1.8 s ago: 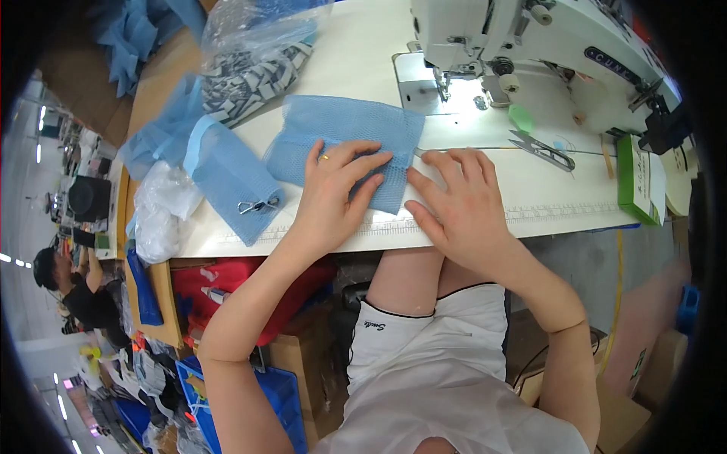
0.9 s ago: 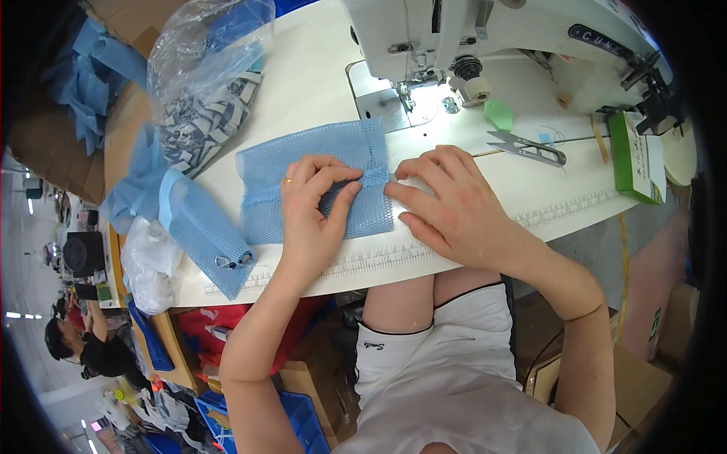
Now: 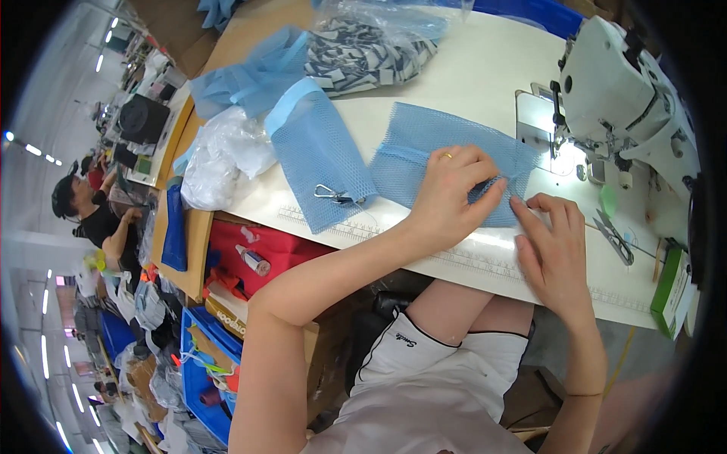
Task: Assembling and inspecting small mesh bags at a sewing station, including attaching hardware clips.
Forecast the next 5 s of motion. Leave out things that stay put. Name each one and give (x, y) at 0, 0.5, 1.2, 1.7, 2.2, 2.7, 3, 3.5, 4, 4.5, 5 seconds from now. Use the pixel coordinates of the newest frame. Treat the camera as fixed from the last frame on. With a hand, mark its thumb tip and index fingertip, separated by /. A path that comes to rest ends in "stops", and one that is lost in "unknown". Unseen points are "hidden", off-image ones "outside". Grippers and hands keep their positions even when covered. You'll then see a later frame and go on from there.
blue mesh piece with center seam: (454, 162) (458, 169) (459, 167) (459, 167) (459, 168) (401, 246) (401, 246) (401, 246) (426, 177) (440, 166) (441, 163)
blue mesh bag with cuff and clip: (318, 155) (318, 155) (320, 148) (321, 148) (317, 145) (319, 150) (311, 169) (322, 227) (288, 149) (317, 157) (317, 157)
left hand: (499, 190)/(497, 180) (494, 210)/(496, 193) (341, 216)/(332, 193) (337, 191)/(331, 187) (268, 131)/(276, 132) (203, 129)/(230, 130) (201, 143)/(229, 147) (225, 141)/(242, 145) (263, 86)/(258, 80) outside (393, 21)/(389, 31)
right hand: (526, 241)/(523, 203) (529, 241)/(530, 212) (527, 238)/(529, 211) (528, 237)/(530, 210) (527, 236)/(529, 209) (462, 245)/(431, 224) (379, 202)/(363, 179) (354, 197)/(360, 169) (441, 238)/(437, 208) (458, 238)/(459, 220) (462, 234)/(465, 222)

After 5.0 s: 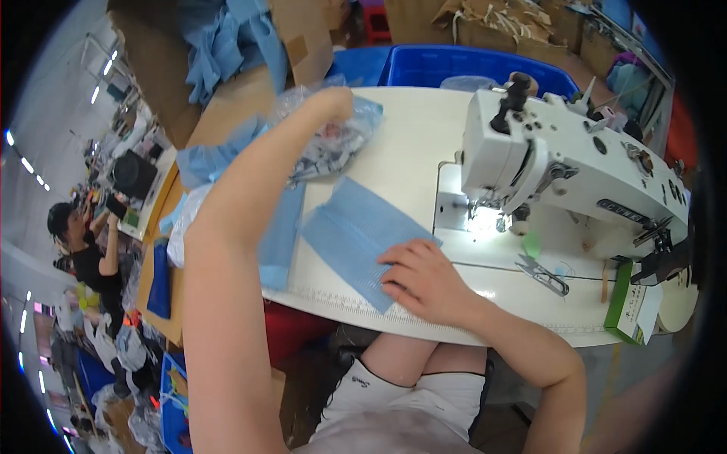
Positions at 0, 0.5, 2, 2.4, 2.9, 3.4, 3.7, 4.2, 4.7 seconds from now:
blue mesh piece with center seam: (366, 239) (367, 248) (373, 254) stops
clear plastic bag of striped straps: (327, 134) (328, 132) (317, 132) (299, 134) stops
white strap with navy edges: hidden hidden hidden (368, 274) (427, 251) (427, 249) (425, 254) (420, 258) (411, 262)
left hand: (342, 111)/(339, 120) (357, 118)/(350, 118) (277, 97)/(277, 96) (347, 277)/(345, 270) (270, 329)/(274, 328) (204, 272)/(206, 267) (213, 226)/(216, 220) (207, 215)/(195, 221) (220, 220)/(218, 218)
right hand: (388, 293)/(390, 284) (410, 256)/(412, 254) (415, 251)/(417, 249) (394, 280)/(386, 259) (438, 236)/(434, 250) (439, 240)/(440, 246) (436, 245)/(436, 250) (430, 248)/(430, 252) (424, 253)/(426, 253)

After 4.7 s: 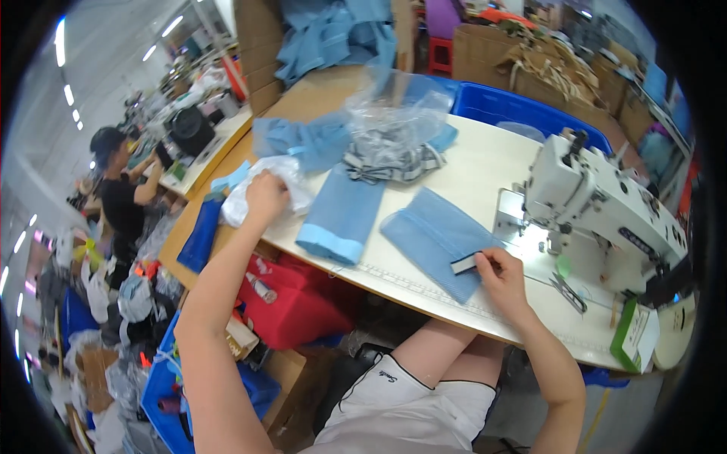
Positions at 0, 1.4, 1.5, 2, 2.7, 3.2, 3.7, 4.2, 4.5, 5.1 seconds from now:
white strap with navy edges: (465, 264) (500, 234) (502, 232) (491, 237) (486, 242) (480, 247) (490, 247) (486, 234) (483, 255) (494, 243)
metal snap clip: hidden (478, 230) (474, 238) (462, 236) (464, 241) (464, 242) (480, 244) (481, 257) (471, 259) (472, 248)
left hand: (283, 191)/(281, 189) (470, 208)/(473, 214) (474, 214)/(477, 218) (474, 219)/(477, 226) (477, 218)/(482, 225) (478, 216)/(481, 226) (481, 213)/(495, 237) (490, 235)/(482, 265) (489, 262)/(455, 283) (485, 248)/(488, 236)
right hand: (478, 257)/(478, 260) (511, 238)/(507, 234) (512, 240)/(509, 236) (499, 247)/(500, 240) (487, 257)/(490, 252) (479, 262)/(484, 259) (492, 254)/(497, 249) (498, 254)/(500, 248) (488, 265)/(489, 264) (498, 249)/(503, 248)

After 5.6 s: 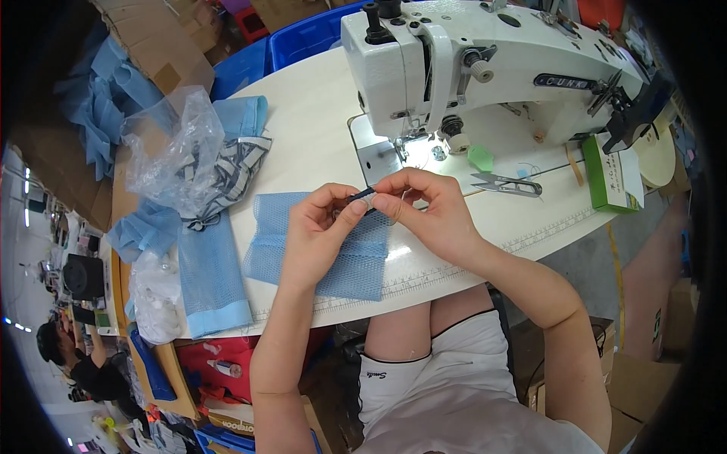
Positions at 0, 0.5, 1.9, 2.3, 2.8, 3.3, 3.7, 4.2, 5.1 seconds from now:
blue mesh piece with center seam: (320, 245) (320, 245) (322, 216) (326, 205) (339, 202) (335, 211) (335, 214) (341, 247) (339, 218)
white strap with navy edges: (363, 197) (363, 200) (406, 254) (411, 279) (408, 272) (413, 260) (414, 256) (420, 243) (446, 212)
metal snap clip: (341, 212) (339, 215) (390, 250) hidden hidden hidden hidden hidden hidden
left hand: (364, 205)/(363, 199) (365, 205)/(362, 201) (359, 208)/(355, 202) (362, 225)/(370, 205) (346, 217)/(349, 208) (358, 225)/(359, 211) (361, 214)/(340, 159) (353, 210)/(336, 197) (372, 258)/(365, 222)
right hand: (376, 203)/(376, 193) (377, 204)/(378, 196) (408, 252)/(420, 247) (421, 278)/(421, 269) (420, 274)/(409, 254) (427, 262)/(417, 249) (425, 259)/(426, 249) (427, 240)/(432, 233) (444, 196)/(441, 203)

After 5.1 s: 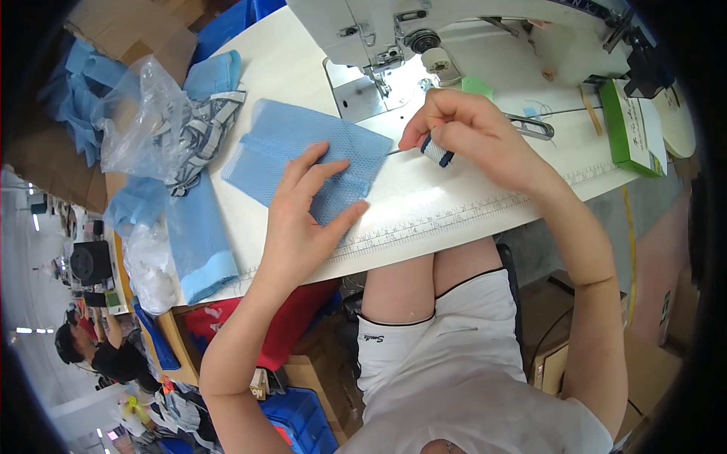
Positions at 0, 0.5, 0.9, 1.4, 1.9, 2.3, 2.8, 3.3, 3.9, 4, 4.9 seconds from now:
blue mesh piece with center seam: (307, 162) (304, 165) (307, 175) (329, 177) (333, 182) (330, 182) (329, 191) (330, 197) (328, 192) stops
white strap with navy edges: (437, 151) (416, 195) (413, 189) (427, 160) (432, 135) (424, 150) (429, 163) (425, 190) (446, 135) (445, 129) (440, 110)
metal snap clip: hidden hidden hidden (420, 188) (450, 169) (442, 182) (447, 194) (444, 211) hidden hidden (428, 133)
left hand: (357, 207)/(346, 166) (331, 180)/(337, 168) (350, 196)/(346, 170) (364, 182)/(386, 141) (355, 164)/(384, 136) (370, 167)/(389, 140) (366, 158)/(364, 147) (358, 168)/(351, 155) (372, 179)/(375, 151) (371, 181)/(374, 151) (364, 175)/(359, 130)
right hand: (434, 131)/(432, 140) (421, 188)/(425, 182) (420, 180)/(429, 175) (429, 138)/(426, 147) (428, 108)/(409, 120) (416, 121)/(394, 135) (420, 133)/(396, 144) (422, 172)/(434, 180) (442, 117)/(430, 128) (446, 108)/(435, 118) (443, 97)/(446, 104)

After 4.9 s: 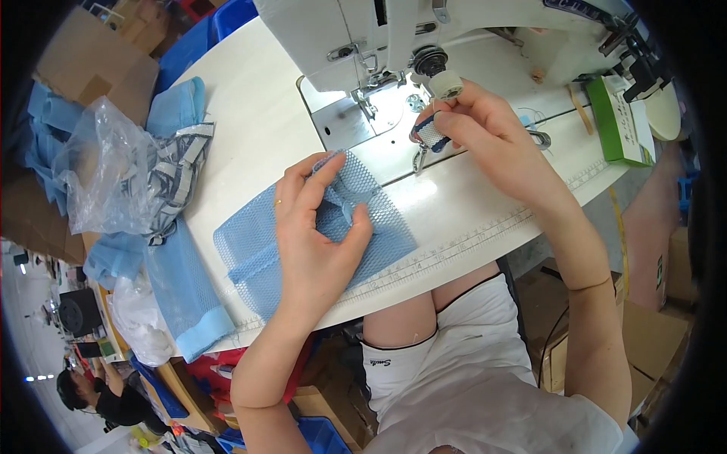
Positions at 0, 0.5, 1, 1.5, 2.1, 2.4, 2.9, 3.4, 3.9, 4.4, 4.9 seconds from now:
white strap with navy edges: (432, 133) (434, 128) (436, 126) (436, 125) (440, 123) (447, 130) (439, 216) (439, 215) (437, 209) (439, 206) (433, 211)
left hand: (353, 211)/(343, 162) (359, 208)/(347, 160) (369, 206)/(355, 159) (379, 206)/(354, 152) (374, 209)/(368, 196) (381, 220)/(373, 197) (376, 215)/(375, 199) (331, 239)/(308, 191) (238, 237)/(234, 221) (214, 236)/(203, 222) (263, 230)/(252, 215)
right hand: (436, 118)/(437, 124) (438, 115)/(439, 119) (440, 109)/(442, 115) (440, 110)/(440, 115) (447, 104)/(443, 111) (452, 108)/(452, 118) (442, 197)/(454, 195) (441, 208)/(450, 189) (434, 194)/(447, 185) (435, 190)/(444, 190) (434, 197)/(441, 195)

